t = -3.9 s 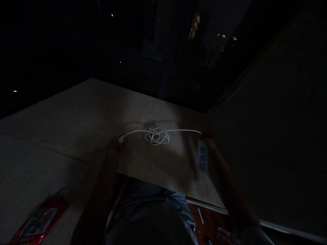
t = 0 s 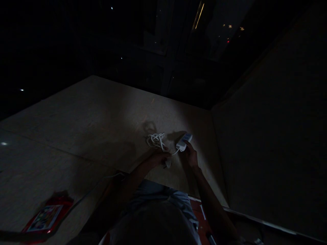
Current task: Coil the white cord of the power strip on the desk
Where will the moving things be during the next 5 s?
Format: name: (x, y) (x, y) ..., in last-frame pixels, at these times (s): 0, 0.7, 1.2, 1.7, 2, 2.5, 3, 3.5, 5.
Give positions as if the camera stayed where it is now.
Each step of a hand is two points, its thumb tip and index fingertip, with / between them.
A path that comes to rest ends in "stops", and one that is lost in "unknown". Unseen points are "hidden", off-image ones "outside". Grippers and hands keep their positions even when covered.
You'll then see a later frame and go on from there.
white power strip with cord: (184, 142) (204, 133) (216, 132) (189, 125) (176, 121) (149, 123) (145, 120) (146, 124) (149, 147)
left hand: (171, 155)/(167, 149) (157, 158)/(156, 150) (138, 150)/(136, 145) (149, 149)/(147, 145) (150, 147)/(146, 139) (159, 148)/(158, 140) unknown
right hand: (181, 150)/(183, 141) (197, 138)/(201, 139) (208, 138)/(212, 140) (190, 137)/(194, 135) (179, 135)/(183, 113) (151, 132)/(154, 121) (144, 123)/(150, 116) (144, 123)/(144, 120) unknown

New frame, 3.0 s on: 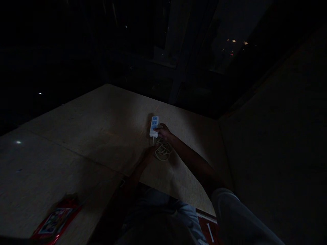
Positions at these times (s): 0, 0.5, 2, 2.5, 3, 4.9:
white power strip with cord: (154, 127) (156, 130) (159, 154) (163, 154) (157, 148) (156, 150)

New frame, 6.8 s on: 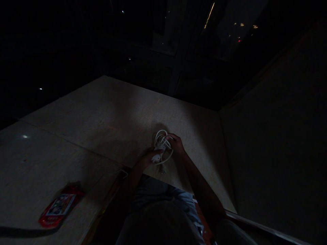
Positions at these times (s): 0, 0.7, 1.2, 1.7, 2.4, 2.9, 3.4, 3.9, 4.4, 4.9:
white power strip with cord: (160, 148) (157, 141) (157, 142) (158, 142) (156, 144) (155, 140) (146, 140) (121, 124) (144, 135) (139, 135)
left hand: (163, 151)/(162, 150) (156, 146)/(156, 142) (157, 146)/(156, 143) (160, 145)/(157, 142) (160, 152)/(157, 144) (157, 145)/(153, 141) (148, 147)/(145, 142) (130, 135)/(121, 126) (136, 146)/(141, 137) (137, 153)/(142, 144)
right hand: (167, 136)/(165, 136) (167, 161)/(165, 155) (173, 146)/(175, 143) (176, 146)/(179, 143) (166, 136)/(168, 135) (167, 141)/(168, 140) (166, 150)/(166, 146) (156, 160)/(155, 155) (145, 148)/(147, 146) (142, 141)/(142, 138)

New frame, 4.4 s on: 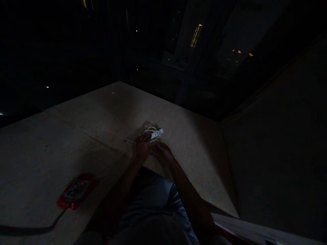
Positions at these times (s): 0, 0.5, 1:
white power strip with cord: (155, 134) (151, 134) (148, 135)
left hand: (147, 143)/(152, 136) (148, 150)/(152, 143) (147, 153)/(149, 146)
right hand: (157, 145)/(158, 144) (154, 140)/(154, 137) unknown

